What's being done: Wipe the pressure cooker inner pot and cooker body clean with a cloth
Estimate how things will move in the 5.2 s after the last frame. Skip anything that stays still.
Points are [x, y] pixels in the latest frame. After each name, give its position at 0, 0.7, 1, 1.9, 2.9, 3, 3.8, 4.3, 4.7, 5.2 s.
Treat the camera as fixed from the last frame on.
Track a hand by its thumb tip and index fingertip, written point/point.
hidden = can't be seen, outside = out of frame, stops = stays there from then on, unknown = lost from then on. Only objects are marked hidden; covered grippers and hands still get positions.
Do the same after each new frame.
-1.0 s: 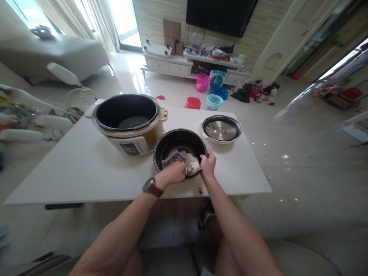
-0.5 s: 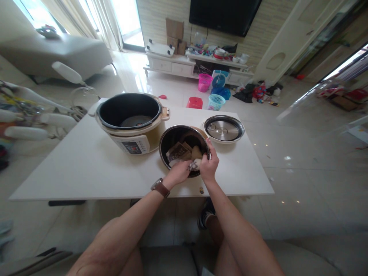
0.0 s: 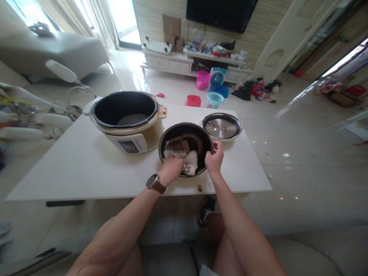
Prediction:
black inner pot: [186, 150] [183, 149] [190, 153] [187, 151] [178, 155] [178, 156] [184, 152] stops
beige patterned cloth: [183, 156] [185, 156] [188, 160] [183, 158] [179, 145] [183, 148] [181, 158] [182, 159] [188, 158] [180, 158]
left hand: [180, 165]/[186, 167] [188, 170]/[198, 166] [184, 171]/[190, 173] [180, 166]/[182, 170] [176, 152]/[184, 143] [179, 155]/[189, 147] [179, 167]/[182, 170] [178, 167]/[184, 168] [186, 170]/[195, 169] [179, 166]/[181, 168]
right hand: [209, 152]/[210, 143] [206, 155]/[206, 149] [211, 150]/[211, 138] [209, 154]/[208, 147] [201, 155]/[198, 140] [201, 155]/[198, 140] [206, 153]/[206, 148] [208, 153]/[206, 139] [206, 156]/[206, 142] [208, 151]/[207, 142]

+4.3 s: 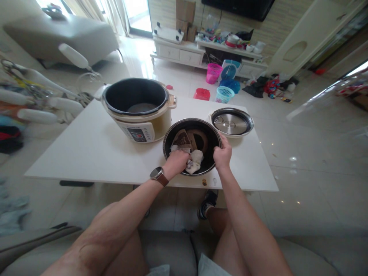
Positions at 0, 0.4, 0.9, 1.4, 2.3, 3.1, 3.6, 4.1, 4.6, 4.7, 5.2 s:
beige patterned cloth: [189, 152] [195, 151] [187, 151] [196, 149] [193, 153] [192, 153] [193, 154] [192, 150] [188, 151] [188, 151] [189, 154]
left hand: [184, 160]/[190, 161] [192, 163]/[201, 163] [185, 159]/[186, 161] [191, 160]/[200, 152] [189, 162]/[192, 163] [189, 162]/[192, 163] [187, 162]/[192, 163] [189, 159]/[197, 153] [186, 158]/[185, 159] [188, 159]/[186, 160] [188, 160]/[187, 161]
right hand: [215, 148]/[215, 134] [213, 151]/[215, 136] [216, 146]/[216, 136] [214, 147]/[212, 132] [218, 145]/[215, 131] [217, 144]/[219, 141] [218, 146]/[214, 133] [211, 148]/[209, 133] [215, 145]/[213, 137] [215, 143]/[214, 139] [215, 144]/[211, 132]

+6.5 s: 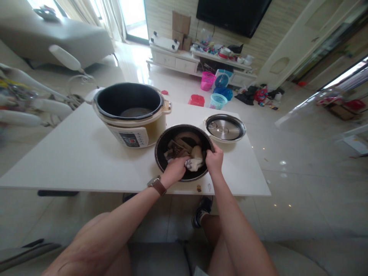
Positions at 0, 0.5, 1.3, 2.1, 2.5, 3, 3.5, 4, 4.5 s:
black inner pot: [185, 153] [183, 152] [190, 155] [185, 152] [186, 156] [183, 156] [191, 152] [191, 156] [189, 155]
beige patterned cloth: [187, 156] [189, 158] [188, 160] [183, 158] [183, 162] [192, 157] [188, 159] [189, 162] [190, 161]
left hand: [182, 165]/[192, 160] [188, 171]/[200, 163] [185, 168]/[191, 169] [180, 166]/[181, 168] [181, 168]/[181, 170] [191, 166]/[201, 160] [187, 169]/[187, 169] [185, 170]/[194, 171] [185, 172]/[192, 174]
right hand: [207, 151]/[203, 139] [206, 152]/[202, 146] [213, 150]/[209, 139] [208, 153]/[206, 143] [208, 149]/[209, 137] [207, 152]/[204, 139] [214, 152]/[213, 145] [212, 149]/[208, 136] [211, 151]/[209, 140]

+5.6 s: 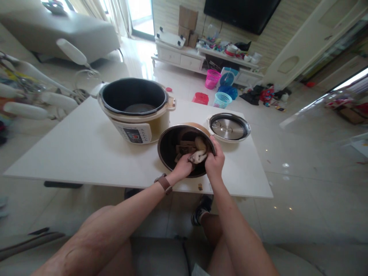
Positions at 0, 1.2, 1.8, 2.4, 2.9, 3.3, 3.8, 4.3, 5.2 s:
beige patterned cloth: [194, 151] [197, 154] [190, 158] [190, 152] [190, 147] [184, 156] [186, 157] [192, 153] [191, 160]
left hand: [192, 163]/[202, 155] [197, 165]/[205, 156] [186, 167]/[191, 169] unknown

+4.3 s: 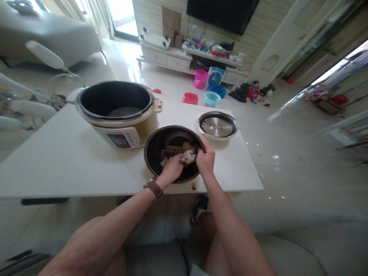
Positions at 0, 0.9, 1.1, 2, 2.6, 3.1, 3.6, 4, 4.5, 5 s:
black inner pot: [175, 154] [183, 155] [183, 154] [179, 154] [179, 153] [179, 154] [179, 154] [186, 157] stops
beige patterned cloth: [183, 154] [183, 161] [182, 161] [183, 160] [182, 160] [183, 160] [183, 160] [186, 163] stops
left hand: [181, 164]/[188, 157] [179, 168]/[183, 169] [177, 169]/[185, 170] [181, 170]/[189, 171] [181, 170]/[189, 170] [181, 171]/[189, 171] [182, 171]/[189, 170] [185, 172]/[190, 173] [186, 173]/[187, 172] [185, 172]/[185, 171]
right hand: [200, 149]/[195, 135] [206, 148]/[201, 136] [206, 149]/[201, 137] [203, 150]/[198, 138] [203, 149]/[198, 138] [203, 149]/[198, 138] [202, 149]/[198, 139] [207, 145]/[208, 144] [210, 148]/[204, 137] [209, 148]/[204, 138]

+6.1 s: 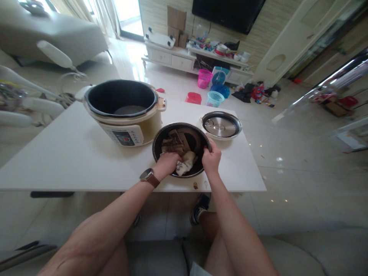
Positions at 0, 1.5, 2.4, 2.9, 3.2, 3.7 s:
left hand: [176, 162]/[183, 163] [189, 156]/[192, 149] [179, 166]/[186, 167] [185, 157]/[189, 154] [185, 167]/[195, 166] [181, 167]/[187, 167]

